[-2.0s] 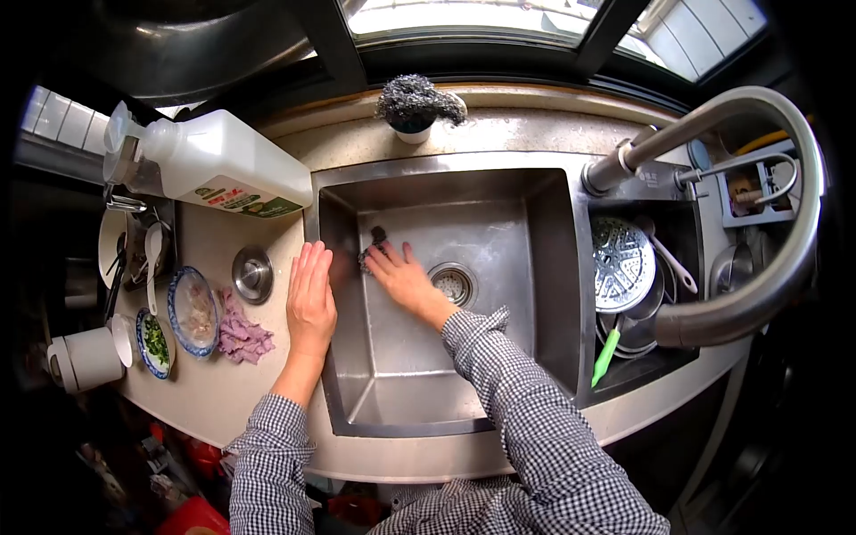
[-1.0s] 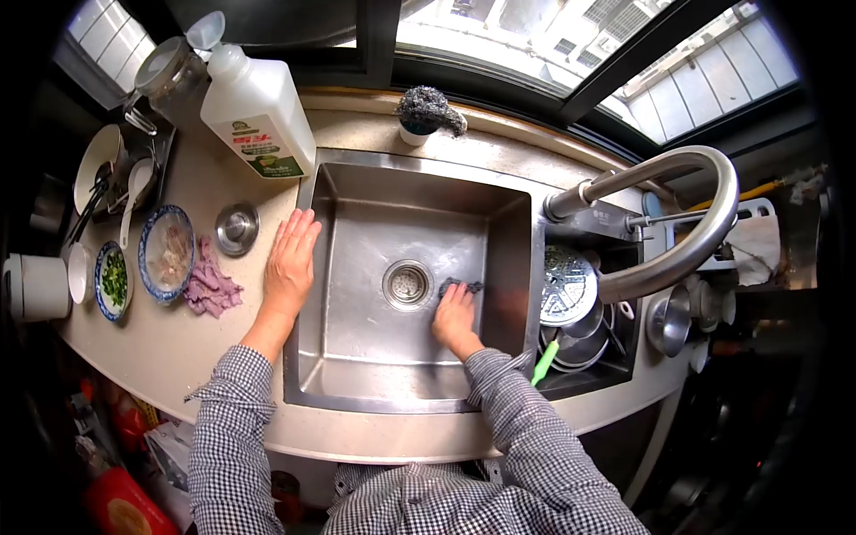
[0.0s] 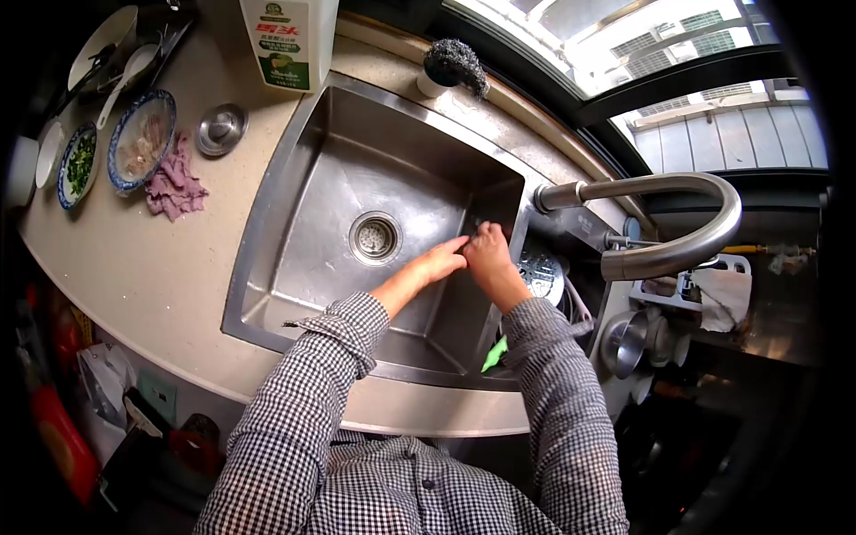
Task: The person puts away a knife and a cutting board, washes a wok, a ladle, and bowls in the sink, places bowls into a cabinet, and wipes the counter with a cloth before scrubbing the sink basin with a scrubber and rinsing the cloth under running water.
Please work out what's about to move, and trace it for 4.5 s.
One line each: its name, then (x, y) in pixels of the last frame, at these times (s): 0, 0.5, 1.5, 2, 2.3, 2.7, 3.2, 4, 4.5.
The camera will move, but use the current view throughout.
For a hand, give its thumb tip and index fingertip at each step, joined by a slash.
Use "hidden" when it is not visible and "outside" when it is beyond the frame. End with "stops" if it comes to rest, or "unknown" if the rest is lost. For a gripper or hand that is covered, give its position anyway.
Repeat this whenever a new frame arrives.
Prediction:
steel wool scrubber: (476, 234) (485, 233) (326, 314) (420, 282) (345, 306) (386, 176) (335, 242) (372, 281) (386, 169)
left hand: (462, 269)/(468, 248) (482, 278)/(495, 251) (376, 247)/(385, 230) (369, 252)/(377, 238) (354, 247)/(358, 235) (389, 196)/(387, 182) (365, 264)/(356, 258) (392, 303)/(390, 293) (411, 191)/(405, 180)
right hand: (470, 265)/(474, 253) (481, 271)/(482, 258) (328, 320)/(328, 318) (416, 289)/(417, 286) (355, 309)/(350, 300) (379, 205)/(382, 186) (328, 276)/(329, 248) (364, 307)/(363, 282) (369, 204)/(374, 182)

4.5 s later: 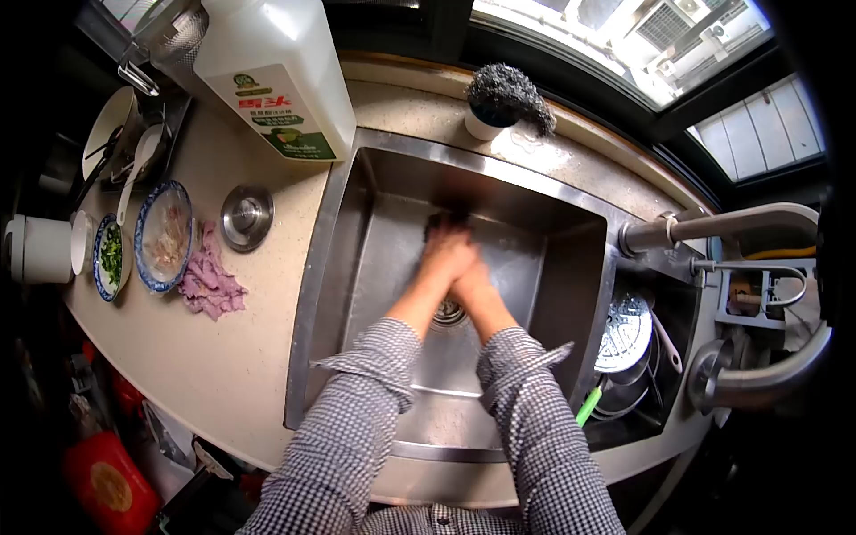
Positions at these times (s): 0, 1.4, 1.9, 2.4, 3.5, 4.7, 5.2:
steel wool scrubber: (447, 225) (536, 353) (521, 344) (535, 335) (519, 354) (568, 366) (490, 410)
faucet lever handle: hidden (683, 212) (698, 225) (698, 225) hidden hidden hidden
left hand: (479, 247)/(471, 233) (529, 345)/(529, 333) (543, 346)/(537, 340) (527, 331)/(524, 329) (510, 317)/(529, 317) (526, 330)/(530, 352) (435, 433)/(425, 423)
right hand: (434, 267)/(436, 240) (682, 210)/(671, 219) (534, 333)/(518, 322) (540, 337)/(538, 318) (526, 395)/(536, 369) (596, 341)/(588, 331) (442, 441)/(438, 428)

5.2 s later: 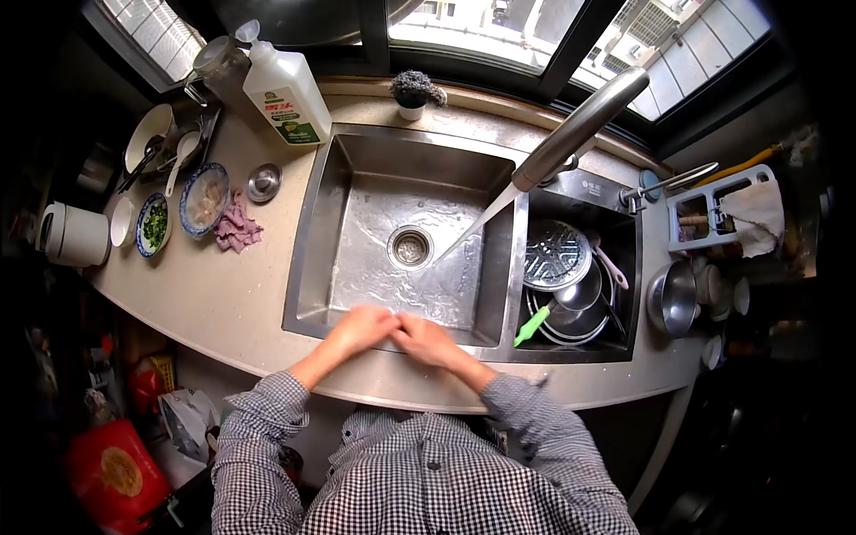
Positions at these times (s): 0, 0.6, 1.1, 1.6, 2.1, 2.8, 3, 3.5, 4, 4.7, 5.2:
steel wool scrubber: (425, 290) (361, 330) (422, 342) (372, 285) (410, 256) (284, 245) (279, 287) (280, 283) (393, 267) (497, 229) (516, 270)
left hand: (392, 323)/(387, 321) (337, 313)/(339, 308) (300, 308)/(304, 304) (280, 302)/(286, 298) (417, 256)/(412, 245) (312, 278)/(313, 251) (305, 314)/(309, 286) (299, 311)/(305, 287) (382, 278)/(391, 255) (463, 242)/(463, 230) (456, 252)/(463, 251)
right hand: (397, 328)/(397, 325) (374, 350)/(356, 337) (425, 356)/(410, 350) (369, 278)/(366, 266) (416, 269)/(418, 250) (360, 291)/(357, 283) (373, 289)/(370, 281) (440, 244)/(436, 235) (435, 257)/(428, 251) (500, 235)/(495, 215) (513, 298)/(503, 277)

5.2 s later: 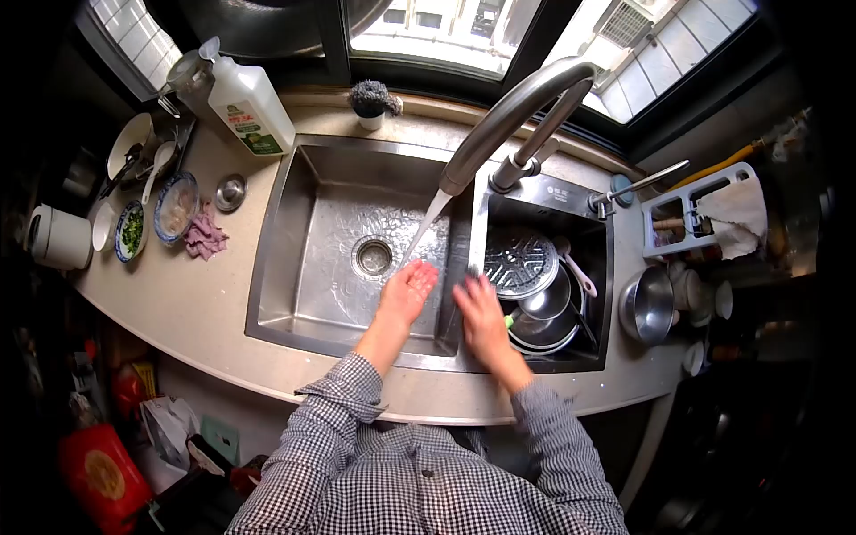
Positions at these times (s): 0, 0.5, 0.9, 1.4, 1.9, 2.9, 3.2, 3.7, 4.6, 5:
steel wool scrubber: (472, 278) (378, 250) (265, 248) (278, 244) (401, 259) (397, 262) (395, 162) (458, 173) (455, 153) (455, 153)
pink cloth: (205, 234) (205, 234) (205, 234) (205, 234) (205, 234) (205, 234) (205, 234) (205, 234) (196, 230) (272, 261)
faucet lever handle: (546, 150) hidden hidden hidden hidden (547, 154) (544, 155) (542, 167) (547, 167) (549, 166)
left hand: (413, 261)/(421, 259) (325, 276)/(322, 260) (246, 325)/(230, 291) (256, 313)/(244, 275) (357, 249)/(356, 228) (404, 246)/(402, 238) (406, 163)/(407, 146) (455, 190)/(462, 172) (217, 229)/(210, 219) (279, 278)/(278, 270)
right hand: (471, 307)/(459, 286) (364, 262)/(363, 247) (253, 274)/(243, 253) (259, 260)/(254, 234) (399, 246)/(386, 241) (532, 149)/(536, 147) (534, 152)/(536, 145) (534, 153)/(535, 148) (537, 148)/(535, 146) (553, 146)/(545, 152)

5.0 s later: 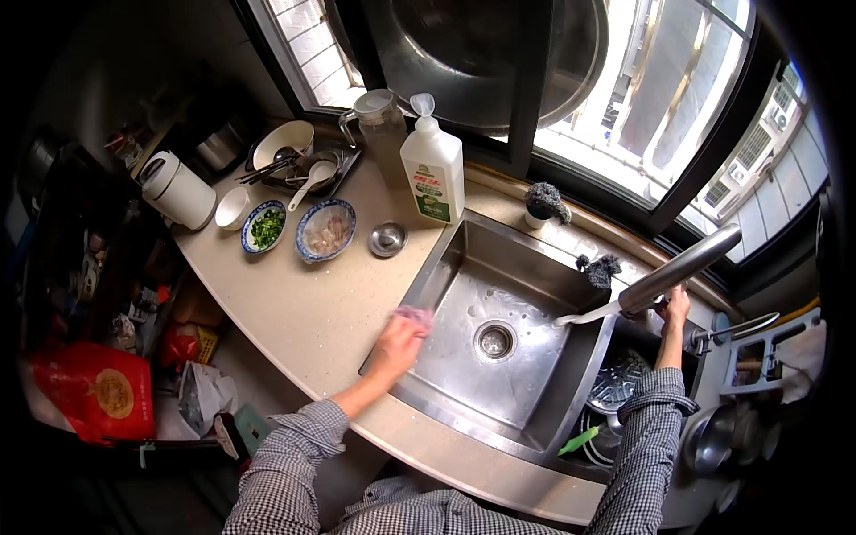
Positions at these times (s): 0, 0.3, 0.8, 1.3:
pink cloth: (413, 318) (544, 333) (532, 341) (541, 371)
left hand: (420, 339)/(422, 331) (540, 342)/(541, 339) (540, 332)/(548, 340) (549, 375)/(549, 358)
right hand: (676, 278)/(667, 281) (626, 315)/(628, 310) (537, 343)/(540, 340) (537, 366)/(544, 344)

